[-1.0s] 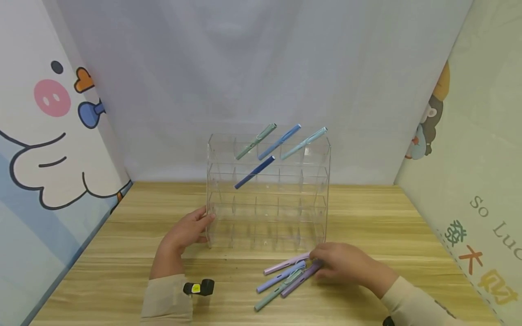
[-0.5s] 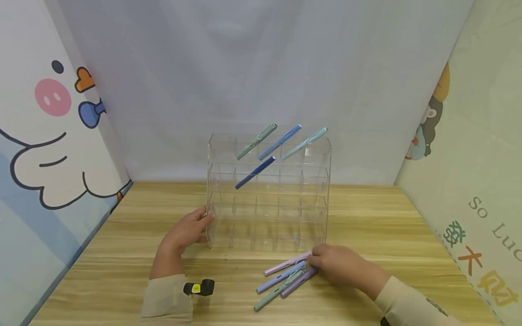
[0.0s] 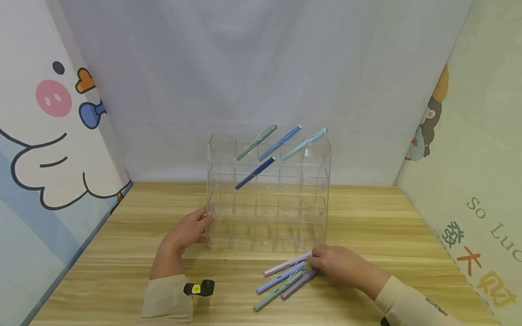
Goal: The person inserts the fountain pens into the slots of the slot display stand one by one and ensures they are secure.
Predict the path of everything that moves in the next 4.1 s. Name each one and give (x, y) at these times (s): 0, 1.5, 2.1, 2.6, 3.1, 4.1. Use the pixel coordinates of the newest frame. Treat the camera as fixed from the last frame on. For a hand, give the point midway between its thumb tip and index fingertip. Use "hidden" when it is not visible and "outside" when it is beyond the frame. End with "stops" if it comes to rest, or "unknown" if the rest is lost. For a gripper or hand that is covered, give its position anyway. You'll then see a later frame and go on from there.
dark purple fountain pen: (303, 281) (307, 253) (307, 197) (303, 157) (294, 158) (281, 172)
right hand: (309, 263) (304, 234) (304, 174) (305, 141) (298, 143) (289, 159)

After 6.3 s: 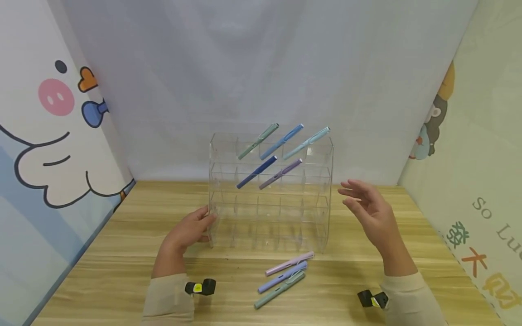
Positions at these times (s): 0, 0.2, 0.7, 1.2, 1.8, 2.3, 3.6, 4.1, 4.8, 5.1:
sage green fountain pen: (280, 291) (280, 291) (280, 291) (280, 291) (280, 290) (279, 286) (294, 277) (320, 242) (330, 218) (339, 199)
right hand: (339, 190) (335, 196) (306, 226) (292, 261) (293, 268) (295, 273) (300, 253) (320, 208) (335, 193) (343, 177)

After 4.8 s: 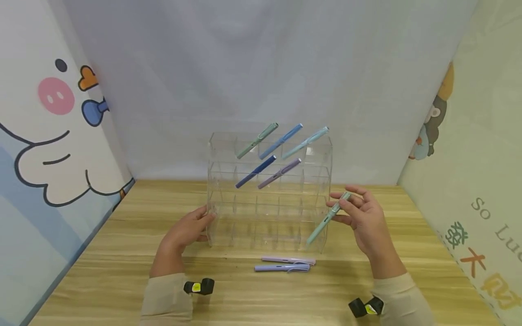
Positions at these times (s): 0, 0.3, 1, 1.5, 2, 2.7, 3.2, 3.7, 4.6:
sage green fountain pen: (329, 217) (338, 198) (326, 154) (310, 168) (305, 172) stops
right hand: (334, 192) (342, 176) (334, 140) (319, 152) (315, 157) (313, 161) (314, 164) (339, 160) (319, 213)

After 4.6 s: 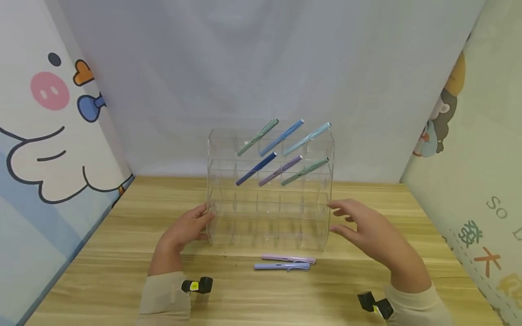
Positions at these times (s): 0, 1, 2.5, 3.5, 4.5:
light pink fountain pen: (289, 258) (288, 259) (293, 244) (332, 204) (272, 181)
right hand: (321, 212) (305, 256) (303, 232) (339, 185) (278, 167)

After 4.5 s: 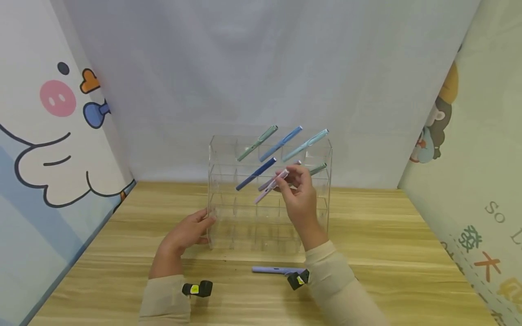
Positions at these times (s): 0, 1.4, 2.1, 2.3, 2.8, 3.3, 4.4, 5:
light pink fountain pen: (272, 187) (256, 203) stops
right hand: (277, 173) (265, 189) (282, 176) (306, 162) (342, 178) (310, 225) (293, 268) (296, 268)

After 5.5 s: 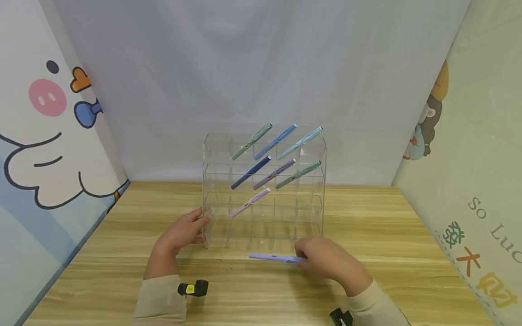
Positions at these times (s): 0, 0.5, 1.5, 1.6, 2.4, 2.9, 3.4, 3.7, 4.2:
periwinkle blue fountain pen: (278, 258) (287, 236) (316, 225) (319, 222) (293, 186) (287, 191) (279, 198) (276, 200) (272, 202)
right hand: (295, 256) (301, 240) (320, 207) (321, 202) (301, 173) (292, 177) (285, 183) (283, 185) (282, 186)

